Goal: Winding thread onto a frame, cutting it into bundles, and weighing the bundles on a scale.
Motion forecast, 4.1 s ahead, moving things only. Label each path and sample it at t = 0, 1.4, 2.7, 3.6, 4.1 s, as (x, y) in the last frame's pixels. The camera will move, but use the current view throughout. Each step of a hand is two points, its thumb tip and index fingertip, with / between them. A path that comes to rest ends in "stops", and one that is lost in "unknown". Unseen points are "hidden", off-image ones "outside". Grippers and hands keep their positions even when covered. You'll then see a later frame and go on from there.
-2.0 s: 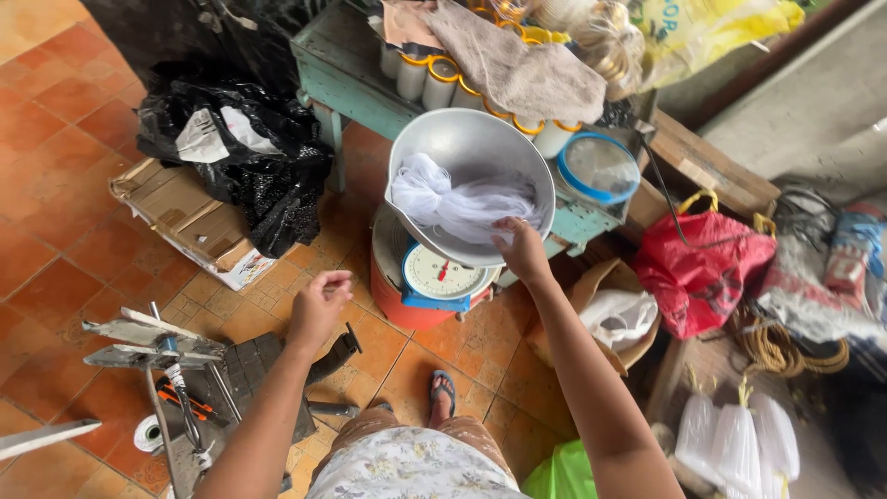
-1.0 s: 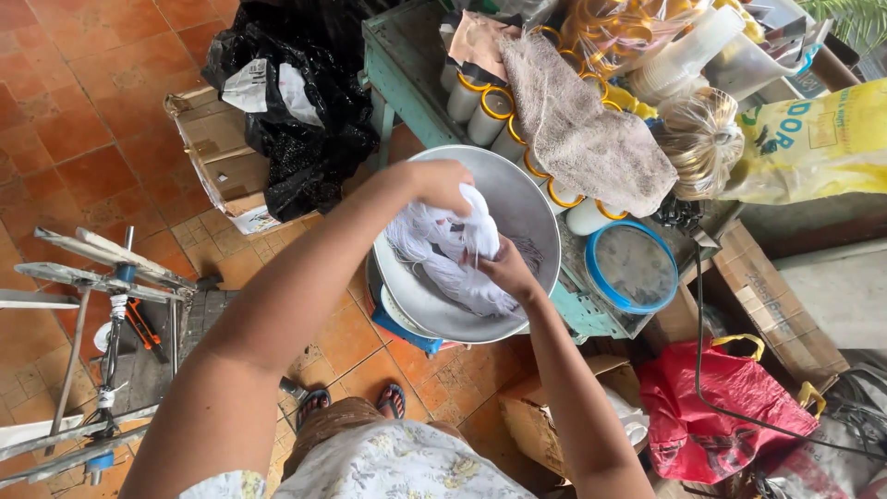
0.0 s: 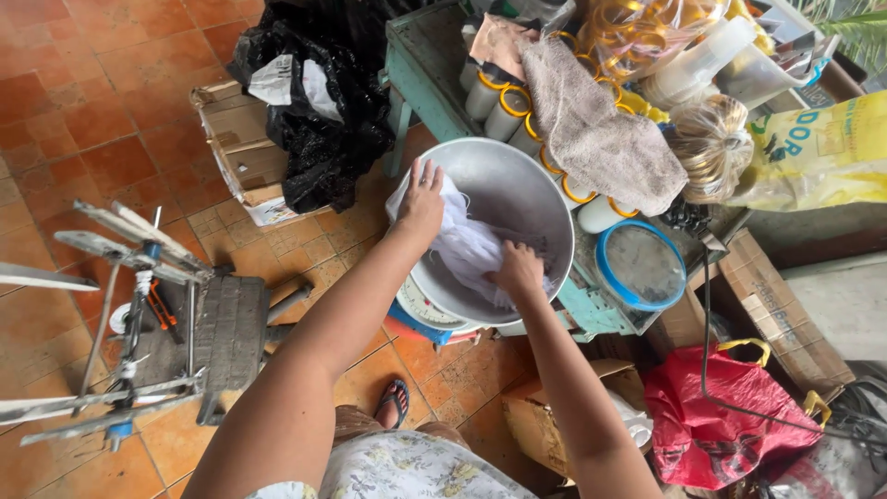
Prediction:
left hand: (437, 208)/(436, 197) outside outside (356, 285)/(369, 271) (498, 213)/(480, 209)
right hand: (485, 278)/(506, 247) outside outside (457, 227)/(467, 219) (511, 206)/(498, 196)

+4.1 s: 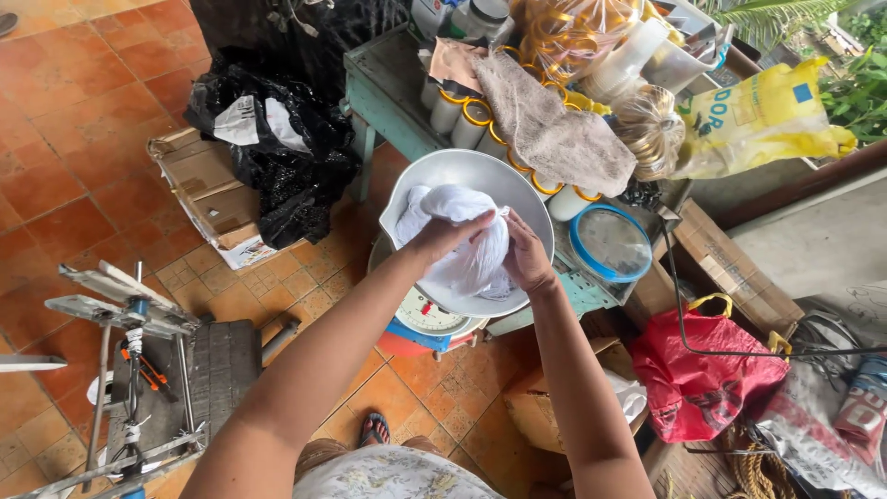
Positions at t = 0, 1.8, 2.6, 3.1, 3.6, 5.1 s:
left hand: (499, 219)/(476, 218) outside outside outside outside (74, 311)/(75, 321)

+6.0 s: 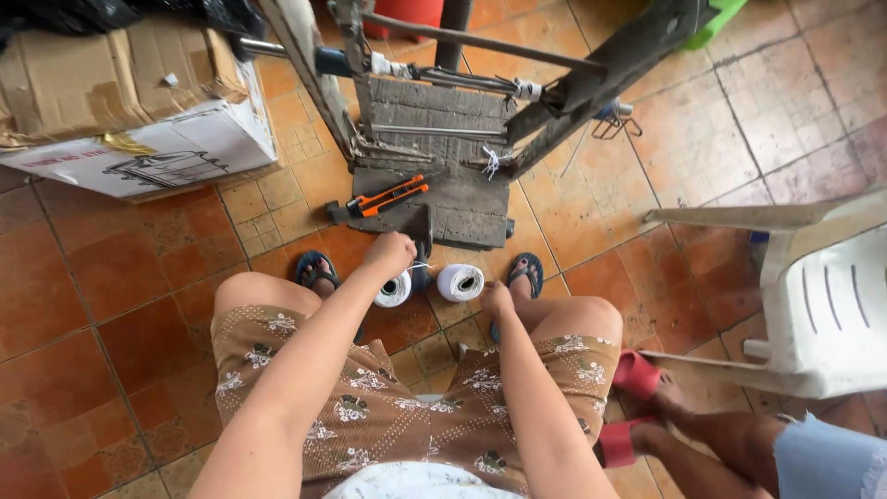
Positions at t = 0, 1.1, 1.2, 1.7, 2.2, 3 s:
white thread strand: (420, 265) (436, 284) (428, 285) (476, 259) (487, 313) (477, 316)
left hand: (407, 255)/(415, 261) (449, 291)/(445, 296) (467, 261)/(459, 275) (446, 249)/(438, 264) (528, 301)/(526, 318) (482, 278)/(499, 296)
right hand: (473, 301)/(480, 289) (471, 245)/(473, 251) (463, 226)/(445, 239) (523, 271)/(510, 281) (449, 357)/(480, 261) (481, 326)/(475, 352)

